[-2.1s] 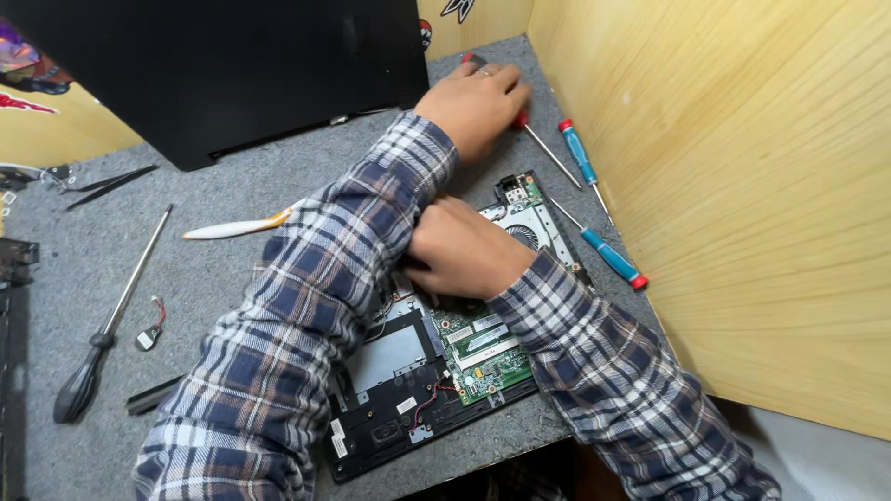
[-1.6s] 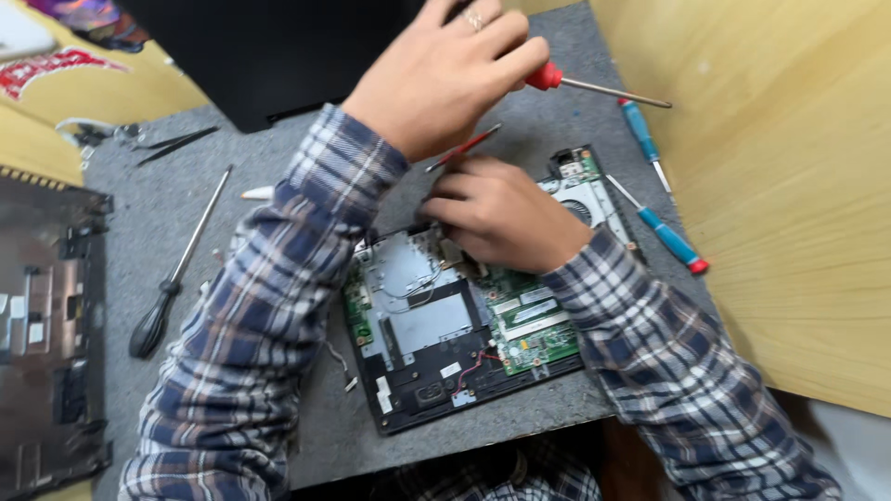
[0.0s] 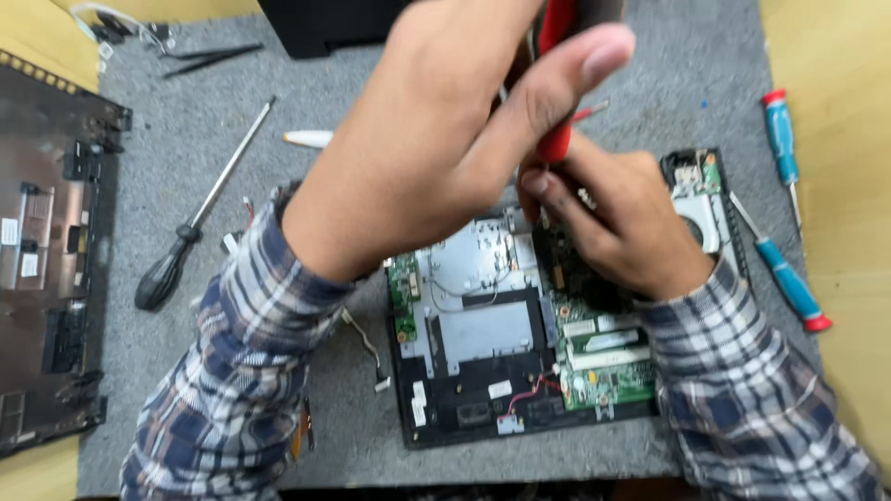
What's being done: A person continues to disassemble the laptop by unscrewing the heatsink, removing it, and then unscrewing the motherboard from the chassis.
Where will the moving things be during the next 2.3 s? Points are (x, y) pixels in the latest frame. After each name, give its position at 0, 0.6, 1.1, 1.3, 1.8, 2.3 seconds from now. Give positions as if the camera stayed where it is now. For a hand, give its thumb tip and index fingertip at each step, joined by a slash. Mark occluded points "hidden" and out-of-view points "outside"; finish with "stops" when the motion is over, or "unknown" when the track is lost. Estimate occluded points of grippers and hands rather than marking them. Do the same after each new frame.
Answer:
large red and black screwdriver: (555, 139) (560, 140) (569, 67) (568, 60) (566, 69) (560, 92)
right hand: (538, 173)/(533, 173) (539, 180)/(536, 181) (550, 180)/(560, 189) (554, 180)/(561, 190) (545, 186)/(558, 199) (545, 206)/(558, 216)

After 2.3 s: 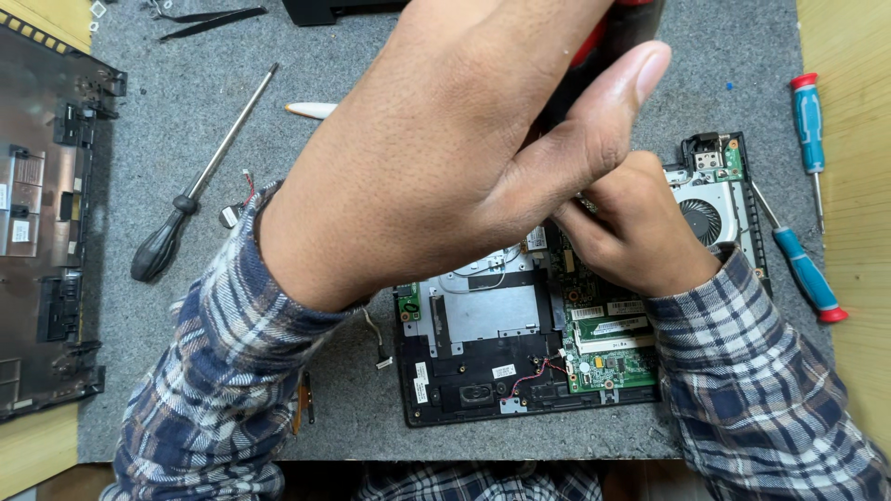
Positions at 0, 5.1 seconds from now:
large red and black screwdriver: (581, 67) (664, 21)
left hand: (588, 49)/(563, 50) (649, 88)/outside
right hand: (554, 191)/(568, 202) (574, 182)/(641, 241)

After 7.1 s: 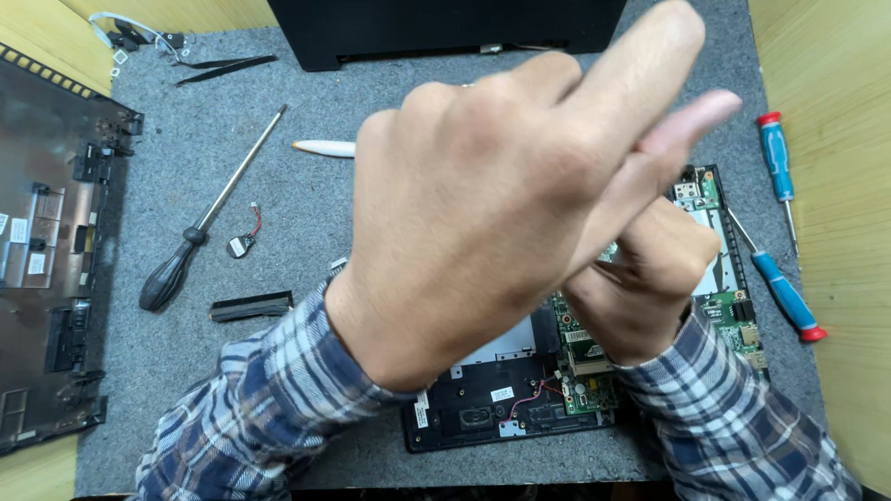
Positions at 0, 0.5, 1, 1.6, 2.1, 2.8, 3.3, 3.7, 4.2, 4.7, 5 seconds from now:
large red and black screwdriver: (626, 143) (618, 134) (633, 169) (619, 71) (586, 90) (616, 103) (666, 172) (706, 228) (650, 239) (771, 104) (727, 145)
left hand: (709, 109)/(640, 60) (685, 110)/(660, 55) (665, 130)/(701, 27) (592, 86)/(665, 65) (638, 178)/(706, 120) (640, 167)/(690, 140) (589, 152)/(626, 146) (609, 154)/(635, 164) (739, 239)/(739, 273) (615, 248)/(663, 262) (583, 242)/(598, 254)
right hand: (558, 209)/(608, 254) (562, 190)/(600, 236) (556, 226)/(600, 149) (547, 194)/(613, 195) (568, 192)/(624, 247) (582, 213)/(636, 184) (664, 210)/(639, 201) (623, 220)/(626, 255) (635, 197)/(604, 191) (736, 110)/(726, 95) (750, 142)/(699, 135)

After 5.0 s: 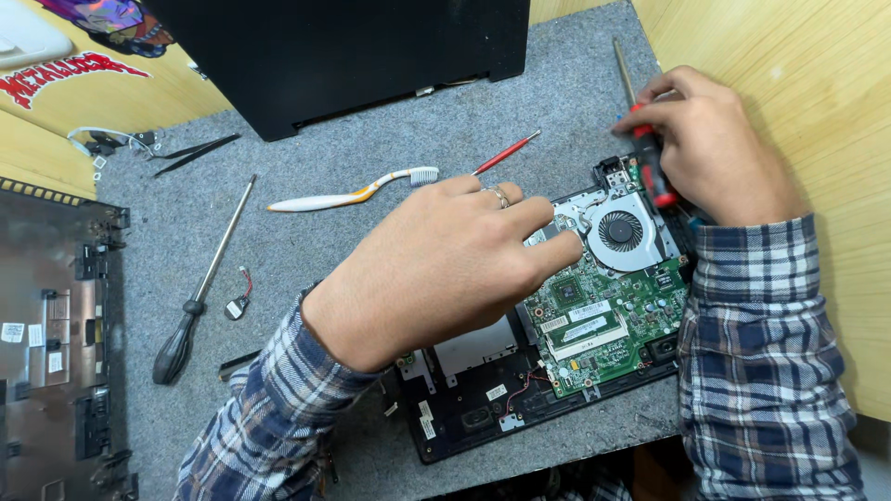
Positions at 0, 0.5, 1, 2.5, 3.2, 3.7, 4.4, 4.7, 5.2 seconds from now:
thin red pry tool with metal tips: (503, 154) (503, 154) (513, 163) (441, 237) (470, 242) (404, 234) (319, 269) (332, 276) (437, 342)
left hand: (524, 244)/(537, 252) (494, 204)/(464, 206) (487, 162)/(488, 158) (456, 243)/(455, 240) (482, 250)/(470, 255) (404, 241)/(432, 237) (330, 263)/(345, 267) (350, 269)/(358, 271) (440, 339)/(456, 333)
right hand: (663, 126)/(620, 127) (601, 129)/(585, 122) (565, 156)/(556, 156) (491, 270)/(485, 245) (491, 244)/(488, 236) (491, 244)/(484, 238) (486, 274)/(479, 252) (484, 267)/(479, 249) (488, 262)/(485, 250)

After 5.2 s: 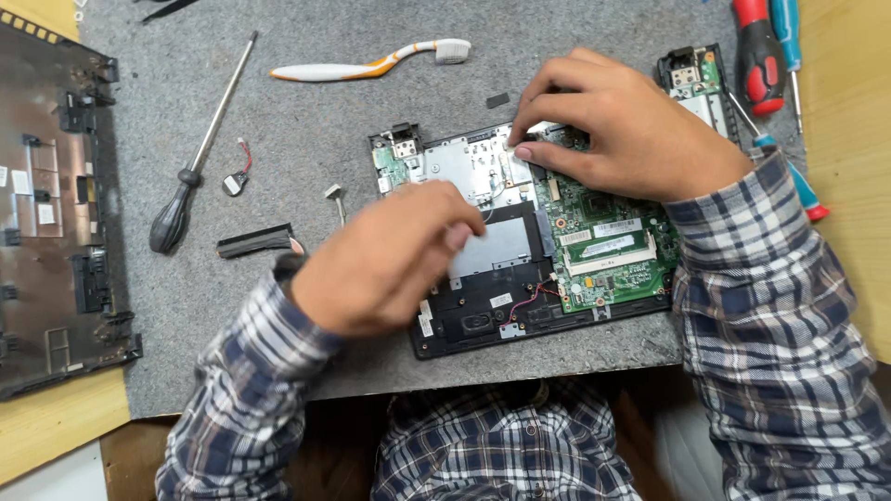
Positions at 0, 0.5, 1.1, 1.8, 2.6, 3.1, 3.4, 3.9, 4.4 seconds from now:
thin red pry tool with metal tips: (451, 232) (541, 310) (543, 317) (539, 294) (536, 312) (536, 317) stops
left hand: (454, 228)/(473, 224) (552, 288)/(545, 282) (543, 308)/(538, 312) (542, 313)/(541, 303) (558, 303)/(560, 296) (561, 303)/(560, 297) (563, 302)/(555, 301) (561, 301)/(567, 302) (561, 303)/(558, 306)
right hand: (518, 158)/(516, 143) (518, 158)/(520, 143) (519, 156)/(518, 140) (520, 159)/(521, 139) (501, 157)/(515, 139) (498, 160)/(516, 143) (496, 159)/(513, 141) (498, 164)/(516, 145) (541, 122)/(547, 114)

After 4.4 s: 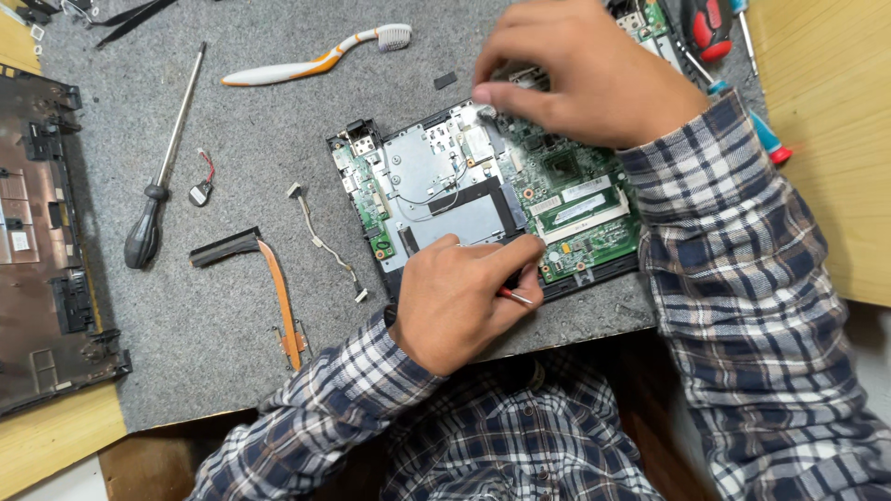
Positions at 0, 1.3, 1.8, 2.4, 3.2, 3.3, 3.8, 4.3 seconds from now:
thin red pry tool with metal tips: (504, 292) (391, 126) (384, 146) (402, 174) (393, 166) (388, 166) (318, 142) (264, 98)
left hand: (524, 274)/(520, 276) (400, 128)/(410, 106) (420, 147)/(403, 132) (430, 179)/(406, 157) (415, 172)/(404, 169) (412, 167)/(398, 165) (344, 153)/(331, 150) (300, 108)/(294, 104)
right hand: (481, 94)/(486, 85) (606, 39)/(596, 17) (533, 57)/(525, 46) (522, 62)/(515, 56) (519, 66)/(512, 60) (520, 67)/(514, 61) (511, 79)/(504, 72) (508, 81)/(500, 74)

